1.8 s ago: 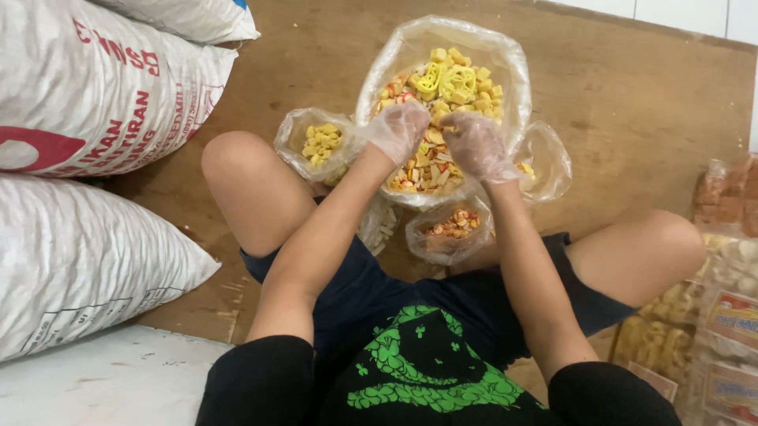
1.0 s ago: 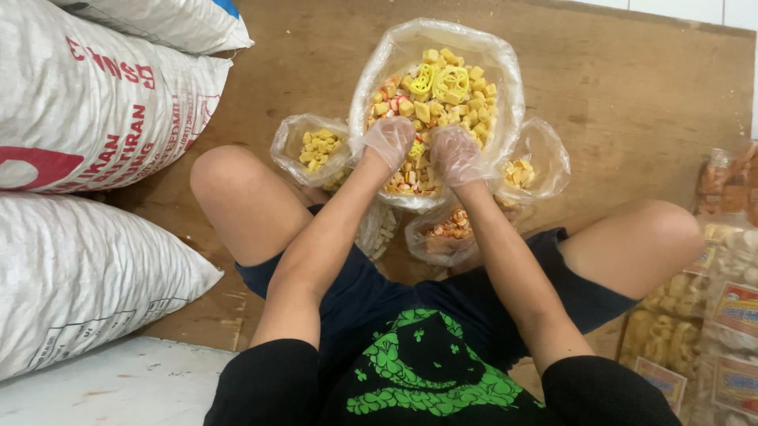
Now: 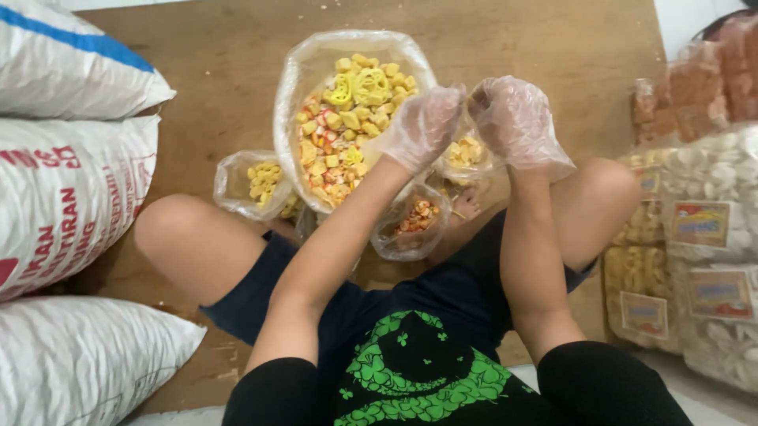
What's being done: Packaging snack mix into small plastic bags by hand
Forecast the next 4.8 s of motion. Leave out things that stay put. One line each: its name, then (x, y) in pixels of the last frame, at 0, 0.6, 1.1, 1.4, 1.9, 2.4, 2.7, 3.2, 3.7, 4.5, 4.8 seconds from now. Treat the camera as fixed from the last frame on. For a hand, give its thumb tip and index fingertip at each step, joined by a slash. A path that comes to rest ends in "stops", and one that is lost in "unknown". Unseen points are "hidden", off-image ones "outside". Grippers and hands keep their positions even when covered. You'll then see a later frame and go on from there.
left hand: (454, 98)/(460, 101) (505, 88)/(512, 95) (404, 107)/(405, 102) (348, 144)/(345, 135) (330, 178)/(328, 179) (341, 171)/(343, 178) (337, 164)/(336, 172) (357, 142)/(353, 151) (337, 125)/(342, 127) (339, 125)/(344, 131) (361, 138)/(360, 139)
right hand: (477, 103)/(482, 116) (526, 100)/(525, 110) (471, 93)/(464, 93) (382, 153)/(376, 144) (367, 173)/(365, 175) (383, 172)/(380, 170) (377, 163)/(377, 164) (358, 136)/(355, 128) (381, 127)/(369, 125) (382, 145)/(373, 156) (395, 125)/(389, 126)

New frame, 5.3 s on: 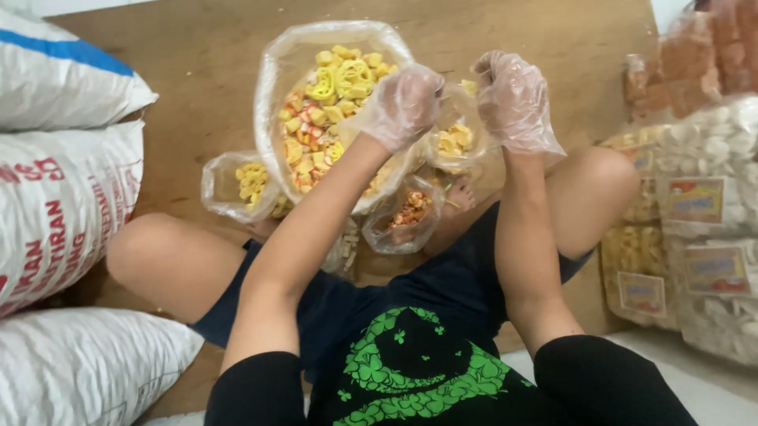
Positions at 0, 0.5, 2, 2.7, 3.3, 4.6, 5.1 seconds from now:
pale yellow snack pieces: (469, 86) (504, 67) hidden hidden hidden hidden hidden
pale yellow snack pieces: hidden hidden hidden hidden hidden (487, 74) (514, 65)
left hand: (434, 88)/(436, 101) (486, 69)/(484, 82) (308, 166)/(303, 161) (305, 148)/(301, 151) (305, 130)/(309, 138) (474, 64)/(477, 81) (501, 54)/(505, 80)
right hand: (492, 77)/(480, 68) (520, 73)/(512, 67) (367, 173)/(376, 173) (374, 165)/(374, 162) (358, 149)/(365, 152) (493, 75)/(488, 79) (513, 71)/(510, 75)

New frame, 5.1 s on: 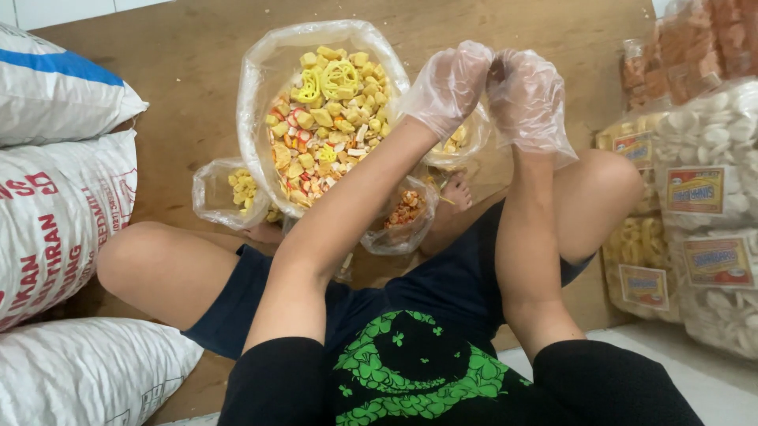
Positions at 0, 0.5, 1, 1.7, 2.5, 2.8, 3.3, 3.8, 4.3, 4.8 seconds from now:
left hand: (479, 58)/(485, 84) (459, 58)/(451, 82) (311, 93)/(316, 106) (261, 117)/(269, 119) (309, 134)/(308, 136) (308, 135)/(304, 138) (297, 142)/(297, 147) (300, 143)/(299, 147) (313, 144)/(306, 144) (330, 147)/(323, 151)
right hand: (493, 74)/(490, 78) (491, 79)/(485, 65) (396, 100)/(387, 103) (336, 149)/(329, 146) (327, 153)/(324, 150) (332, 152)/(329, 149) (328, 154)/(329, 149) (334, 153)/(327, 149) (333, 152)/(327, 151) (335, 144)/(328, 142)

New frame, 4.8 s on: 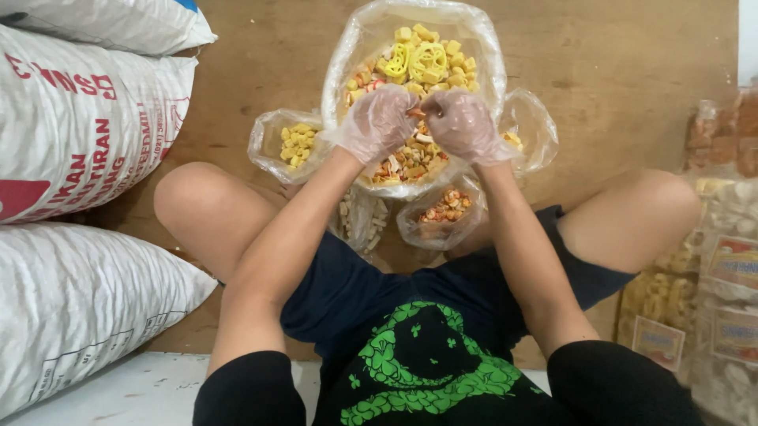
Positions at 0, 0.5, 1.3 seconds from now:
red-orange snack piece: (416, 114) (458, 159) hidden
left hand: (417, 121)/(408, 124) (458, 167)/(445, 162) (467, 201)/(462, 192)
right hand: (427, 119)/(418, 116) (472, 160)/(467, 156) (470, 191)/(476, 190)

